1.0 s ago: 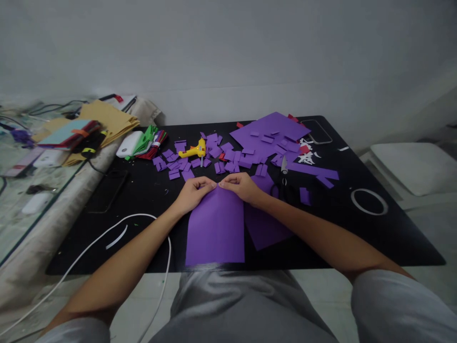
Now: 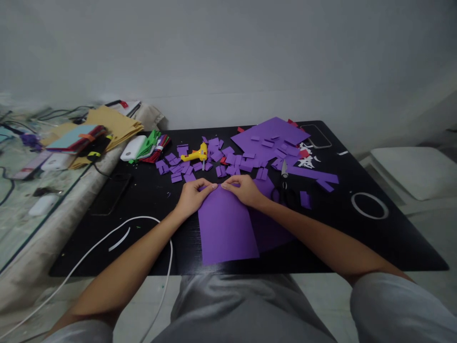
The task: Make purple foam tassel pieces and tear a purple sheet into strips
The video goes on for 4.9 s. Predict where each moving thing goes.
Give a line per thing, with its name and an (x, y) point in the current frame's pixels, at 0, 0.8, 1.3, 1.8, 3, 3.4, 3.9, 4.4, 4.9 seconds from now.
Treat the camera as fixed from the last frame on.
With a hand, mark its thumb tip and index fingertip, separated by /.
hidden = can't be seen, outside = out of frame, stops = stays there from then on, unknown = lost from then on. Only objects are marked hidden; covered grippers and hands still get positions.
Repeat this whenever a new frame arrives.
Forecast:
purple sheet: (226, 226) (212, 229) (218, 228) (217, 228) (216, 216) (229, 211) stops
left hand: (217, 185)/(215, 189) (208, 219)/(216, 200) (211, 221)/(212, 196) (212, 221)/(211, 196) (216, 226)/(211, 201) (215, 227)/(209, 201) (216, 227)/(209, 201) (215, 232)/(208, 204) (212, 233)/(205, 205)
right hand: (222, 185)/(221, 186) (224, 223)/(218, 205) (220, 214)/(219, 195) (220, 215)/(221, 195) (222, 220)/(221, 201) (223, 220)/(223, 200) (226, 224)/(223, 203) stops

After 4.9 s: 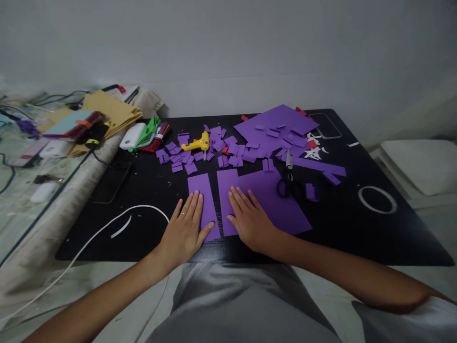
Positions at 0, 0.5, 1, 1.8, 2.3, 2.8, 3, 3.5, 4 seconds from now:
purple sheet: (231, 201) (232, 202) (235, 207) (239, 214) stops
long purple strip: (204, 206) (204, 204) (238, 216) (217, 212) (214, 211) (210, 213) (215, 219) (209, 219) (207, 217)
left hand: (213, 223)/(205, 195) (207, 213)/(206, 199) (235, 204)/(240, 180) (229, 175)/(237, 193) (236, 187)/(240, 199) (240, 193)/(237, 198) (237, 186)/(238, 197) (237, 188)/(228, 194) (237, 186)/(230, 193)
right hand: (229, 216)/(227, 195) (231, 195)/(225, 183) (240, 180)/(239, 170) (237, 184)/(241, 180) (237, 186)/(240, 181) (237, 187)/(238, 178) (237, 186)/(236, 179) (238, 185)/(235, 179) (236, 188)/(237, 183)

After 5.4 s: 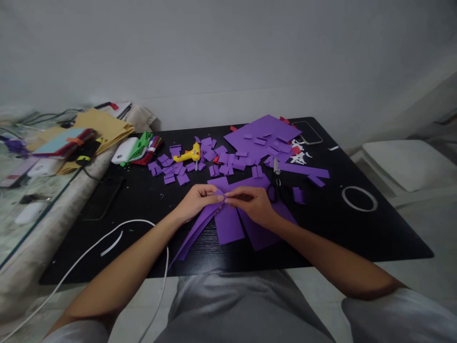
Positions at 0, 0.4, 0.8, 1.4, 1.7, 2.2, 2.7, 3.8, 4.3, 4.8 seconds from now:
long purple strip: (199, 228) (199, 229) (197, 231) (199, 231) (200, 231) (202, 229) (204, 226) (236, 230) (238, 233) (246, 231)
left hand: (225, 199)/(222, 202) (225, 199)/(222, 202) (224, 199)/(222, 203) (225, 198)/(222, 201) (224, 193)/(222, 201) (223, 191)/(220, 197) (225, 195)/(222, 201) (228, 204)/(220, 206) (232, 202)/(222, 208) (228, 202)/(227, 189)
right hand: (225, 202)/(225, 196) (225, 202)/(225, 197) (224, 202)/(225, 198) (225, 196)/(228, 201) (225, 197)/(229, 201) (225, 196)/(230, 200) (229, 192)/(232, 196) (226, 196)/(226, 190) (226, 198)/(228, 190) (229, 195)/(228, 188)

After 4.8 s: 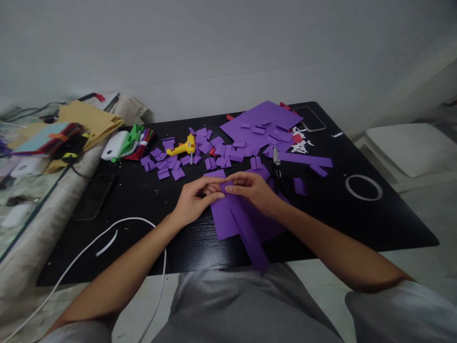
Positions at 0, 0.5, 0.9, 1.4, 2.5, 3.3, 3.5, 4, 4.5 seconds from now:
long purple strip: (245, 227) (244, 223) (244, 222) (246, 222) (243, 221) (240, 214) (240, 214) (241, 216) (227, 202)
left hand: (225, 197)/(224, 183) (226, 198)/(225, 185) (226, 198)/(226, 186) (226, 200)/(226, 187) (220, 190)/(216, 198) (214, 183)/(211, 192) (213, 184)/(210, 192) (223, 186)/(220, 192) (218, 182)/(215, 184)
right hand: (226, 190)/(225, 182) (225, 191)/(224, 183) (225, 192)/(224, 184) (224, 193)/(224, 186) (223, 188)/(225, 193) (223, 189)/(224, 197) (223, 189)/(225, 197) (219, 196)/(222, 203) (219, 195)/(223, 203)

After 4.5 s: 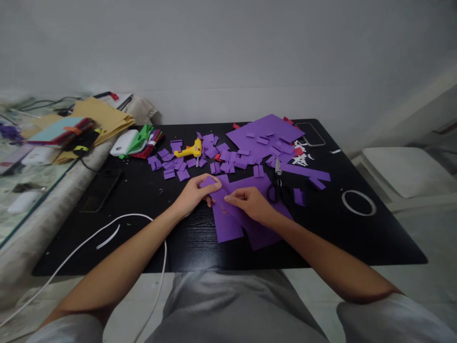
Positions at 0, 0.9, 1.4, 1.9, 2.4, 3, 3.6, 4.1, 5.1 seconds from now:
long purple strip: (230, 206) (223, 198) (217, 192) (213, 187) (208, 184) (209, 183) (225, 203) (229, 205) (221, 195)
left hand: (223, 185)/(219, 188) (227, 188)/(219, 198) (224, 186)/(217, 196) (223, 186)/(217, 195) (215, 179)/(209, 187) (210, 173)/(207, 180) (217, 179)/(214, 186) (215, 177)/(213, 182) (208, 169)/(210, 173)

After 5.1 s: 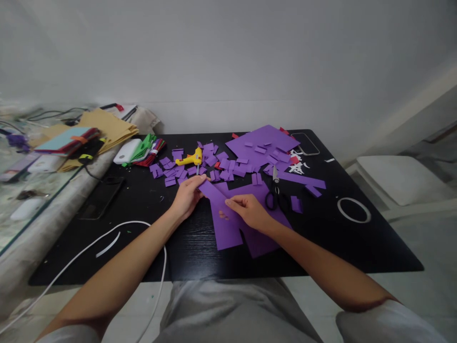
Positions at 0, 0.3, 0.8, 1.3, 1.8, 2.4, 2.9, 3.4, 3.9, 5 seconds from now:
long purple strip: (221, 202) (220, 202) (207, 188) (211, 194) (208, 193) (202, 189) (208, 196) (223, 225) (225, 231) (232, 225)
left hand: (208, 177)/(211, 181) (222, 191)/(217, 198) (201, 172)/(199, 174) (220, 189)/(217, 193) (202, 172)/(199, 175) (189, 166)/(186, 169) (198, 170)/(195, 173) (218, 187)/(220, 191) (218, 186)/(222, 192) (223, 194)/(220, 201)
right hand: (223, 201)/(223, 212) (223, 201)/(222, 211) (225, 200)/(225, 209) (223, 202)/(221, 212) (223, 204)/(223, 212) (224, 203)/(225, 212) (225, 203)/(223, 207) (223, 206)/(224, 203) (222, 208)/(223, 202) (227, 198)/(231, 196)

